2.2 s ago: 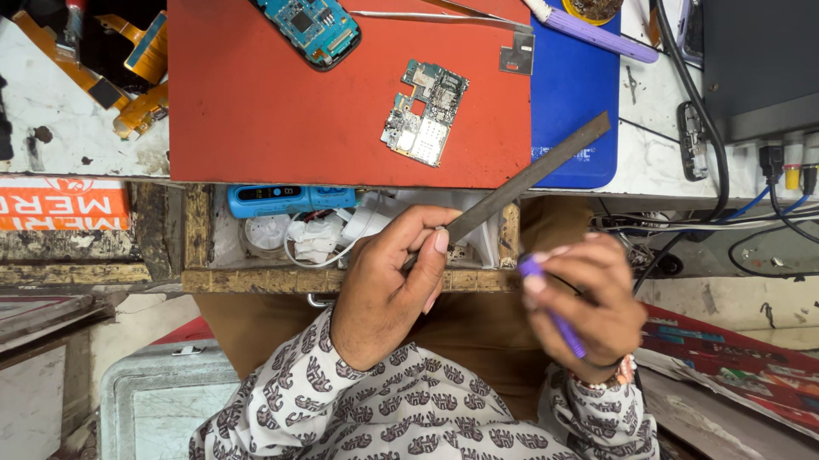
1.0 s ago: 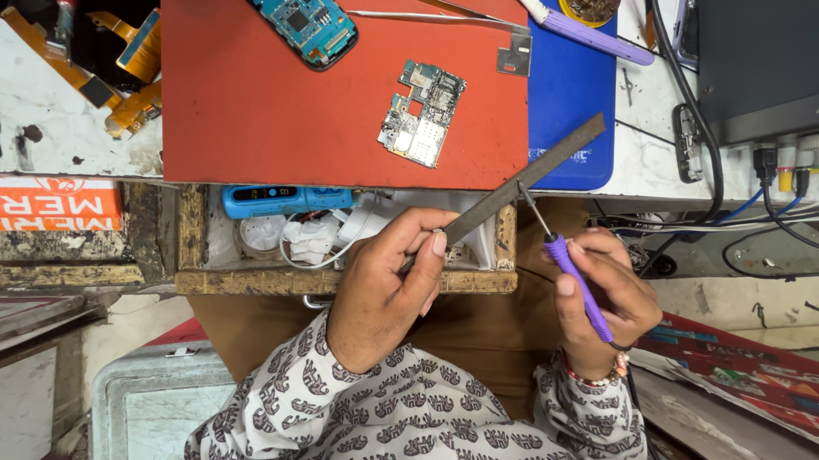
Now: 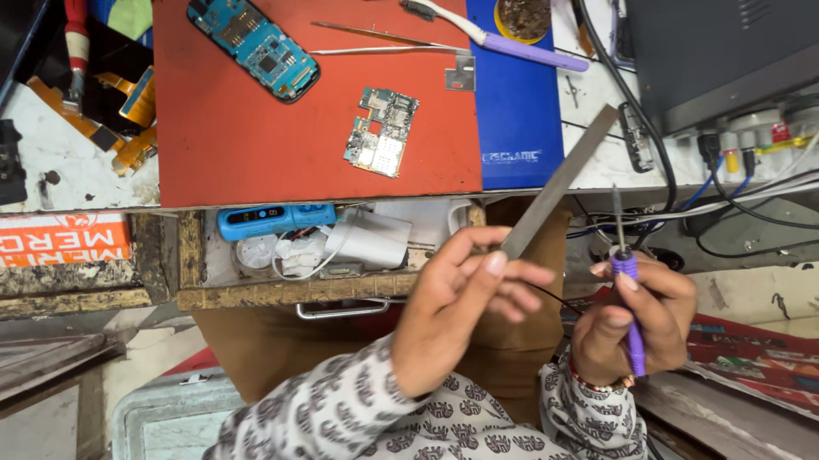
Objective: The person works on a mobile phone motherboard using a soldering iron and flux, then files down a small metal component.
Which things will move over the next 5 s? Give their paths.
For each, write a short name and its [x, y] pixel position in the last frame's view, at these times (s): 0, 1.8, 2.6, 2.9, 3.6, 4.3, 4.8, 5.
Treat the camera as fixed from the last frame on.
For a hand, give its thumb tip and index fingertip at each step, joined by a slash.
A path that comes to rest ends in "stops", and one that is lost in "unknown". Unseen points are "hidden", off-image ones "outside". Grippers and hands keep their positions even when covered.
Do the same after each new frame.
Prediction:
flat metal file: [558, 185] hidden hidden hidden [561, 36] stops
purple soldering iron: [628, 291] [577, 44] [623, 56] [657, 67] [634, 86] [623, 84] stops
small phone motherboard with silver shields: [381, 132] [381, 132] [388, 151] [386, 153] stops
left hand: [496, 259]/[516, 239] [352, 181]/[332, 101] [371, 195]/[376, 101] stops
right hand: [615, 313]/[625, 274] [585, 64]/[582, 46] [590, 32]/[592, 29] [627, 31]/[624, 30] [597, 67]/[591, 57] [588, 65]/[582, 58] stops

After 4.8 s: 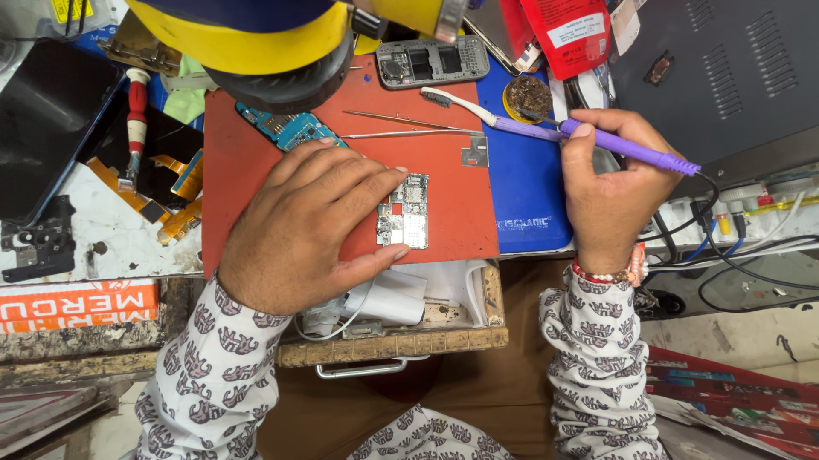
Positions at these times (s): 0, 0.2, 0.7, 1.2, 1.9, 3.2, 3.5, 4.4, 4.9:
purple soldering iron: [614, 144] [613, 145] [613, 144] [615, 144] [669, 168] [556, 230] [564, 230] [547, 228] [545, 228]
small phone motherboard with silver shields: [403, 211] [403, 211] [403, 211] [403, 212] [405, 213] [411, 220] [412, 228] stops
left hand: [401, 252]/[400, 171] [401, 252]/[400, 170] [400, 252]/[398, 170] [401, 253]/[400, 171] [404, 256]/[399, 172] [397, 264]/[413, 165] [407, 275]/[413, 171] stops
right hand: [582, 128]/[576, 122] [580, 128]/[574, 122] [580, 129]/[574, 123] [585, 127]/[577, 121] [702, 156]/[642, 190] [548, 237]/[534, 209] [551, 227]/[538, 210] [529, 225]/[523, 205] [524, 227]/[523, 206]

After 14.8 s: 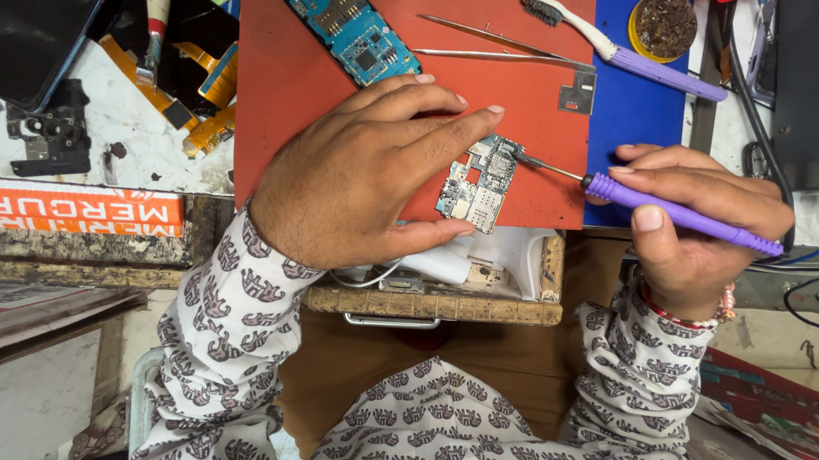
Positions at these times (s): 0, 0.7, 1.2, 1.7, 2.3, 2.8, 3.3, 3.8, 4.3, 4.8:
purple soldering iron: [657, 206] [657, 206] [653, 207] [652, 207] [657, 207] [666, 201] [682, 211] [675, 198] [665, 198] [666, 197]
flux syringe: hidden hidden hidden hidden hidden hidden hidden [419, 64] [413, 96] [417, 97]
right hand: [636, 204]/[628, 173] [637, 204]/[632, 169] [632, 204]/[627, 166] [631, 205]/[625, 169] [634, 202]/[629, 171] [645, 199]/[638, 164] [661, 202]/[647, 166] [656, 197]/[641, 156] [645, 196]/[633, 163] [642, 193]/[634, 159]

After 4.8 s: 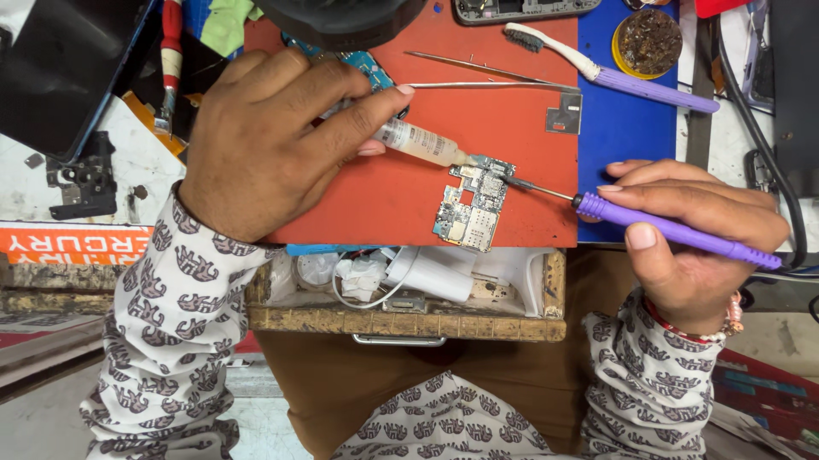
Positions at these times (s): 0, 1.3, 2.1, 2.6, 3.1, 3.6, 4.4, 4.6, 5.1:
purple soldering iron: [651, 224] [655, 221] [624, 192] [577, 156] [564, 154] [596, 215] [602, 214] [574, 174] [553, 156]
flux syringe: [407, 138] [423, 143] [318, 48] [221, 34] hidden hidden [216, 58] stops
left hand: [383, 147]/[398, 94] [387, 153]/[407, 108] [252, 92]/[240, 23] [191, 109]/[156, 46] [265, 120]/[232, 26] [246, 149]/[240, 98] [413, 269]/[388, 204] [413, 277]/[384, 212] [427, 285]/[406, 214]
right hand: [626, 221]/[621, 187] [632, 214]/[625, 184] [606, 192]/[593, 160] [563, 148]/[548, 122] [546, 139]/[531, 117] [580, 214]/[567, 179] [585, 209]/[575, 180] [570, 171]/[556, 142] [542, 157]/[532, 123]

